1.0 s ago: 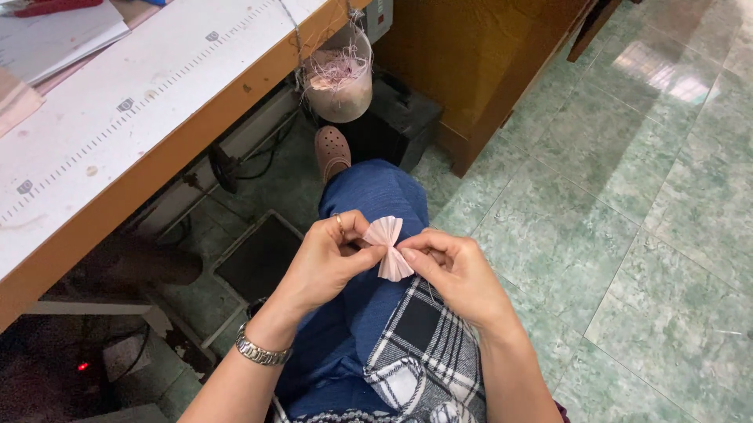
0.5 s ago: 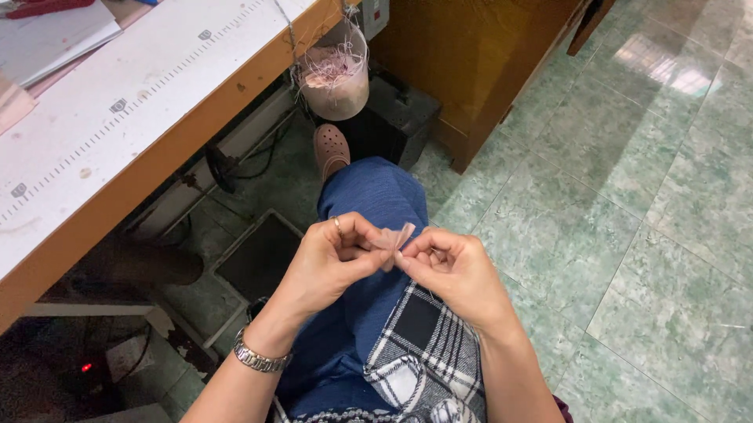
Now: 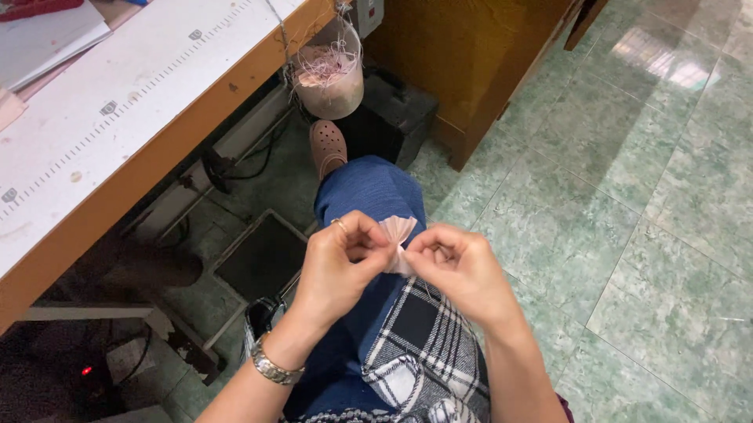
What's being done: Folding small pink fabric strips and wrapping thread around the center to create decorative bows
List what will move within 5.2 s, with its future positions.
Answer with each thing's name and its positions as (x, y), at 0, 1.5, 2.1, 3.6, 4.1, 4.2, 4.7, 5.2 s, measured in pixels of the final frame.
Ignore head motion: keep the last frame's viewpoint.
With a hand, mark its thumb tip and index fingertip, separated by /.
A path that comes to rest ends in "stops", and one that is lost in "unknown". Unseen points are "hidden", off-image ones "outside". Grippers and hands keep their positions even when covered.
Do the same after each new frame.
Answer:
sewing needle with thread: hidden hidden hidden (401, 246) hidden hidden hidden (424, 239)
left hand: (396, 253)/(386, 243) (397, 262)/(391, 272) (385, 249)/(375, 248) (387, 257)/(367, 250) (385, 261)/(368, 252) (387, 261)/(370, 252) (392, 261)/(374, 255) (390, 258)/(397, 248)
right hand: (408, 259)/(407, 253) (404, 257)/(405, 253) (407, 245)/(409, 244) (397, 266)/(394, 274) (396, 267)/(395, 277) (396, 268)/(394, 276) (396, 268)/(397, 270) (410, 260)/(413, 270)

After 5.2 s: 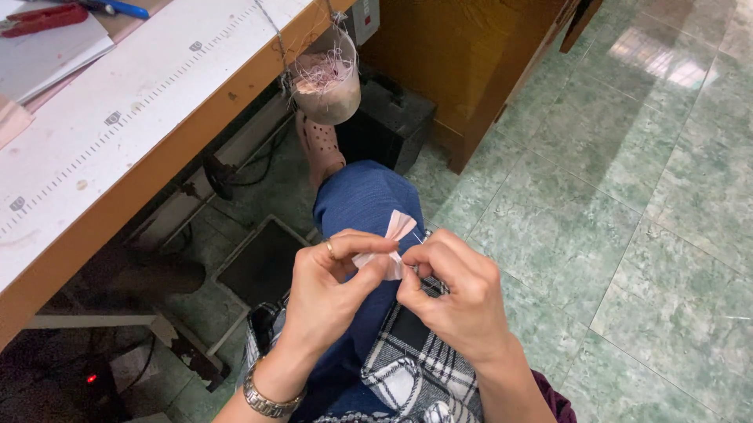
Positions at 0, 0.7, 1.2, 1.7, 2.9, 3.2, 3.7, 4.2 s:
pink pleated fabric bow: (391, 247) (386, 246) (394, 255) (398, 256) (372, 233) stops
sewing needle with thread: (419, 240) (408, 243) hidden hidden (524, 212) (598, 203) (609, 212) (576, 208)
left hand: (386, 259)/(393, 249) (387, 255)/(366, 252) (393, 267)/(365, 265) (396, 263)/(371, 269) (357, 241)/(359, 239) (365, 236)/(361, 236) (373, 244)/(373, 235) (364, 267)/(371, 239)
right hand: (406, 260)/(408, 270) (394, 270)/(395, 274) (411, 261)/(410, 262) (400, 263)/(407, 266) (534, 209)/(522, 210) (608, 207)/(581, 215) (625, 228)/(603, 217) (575, 224)/(553, 219)

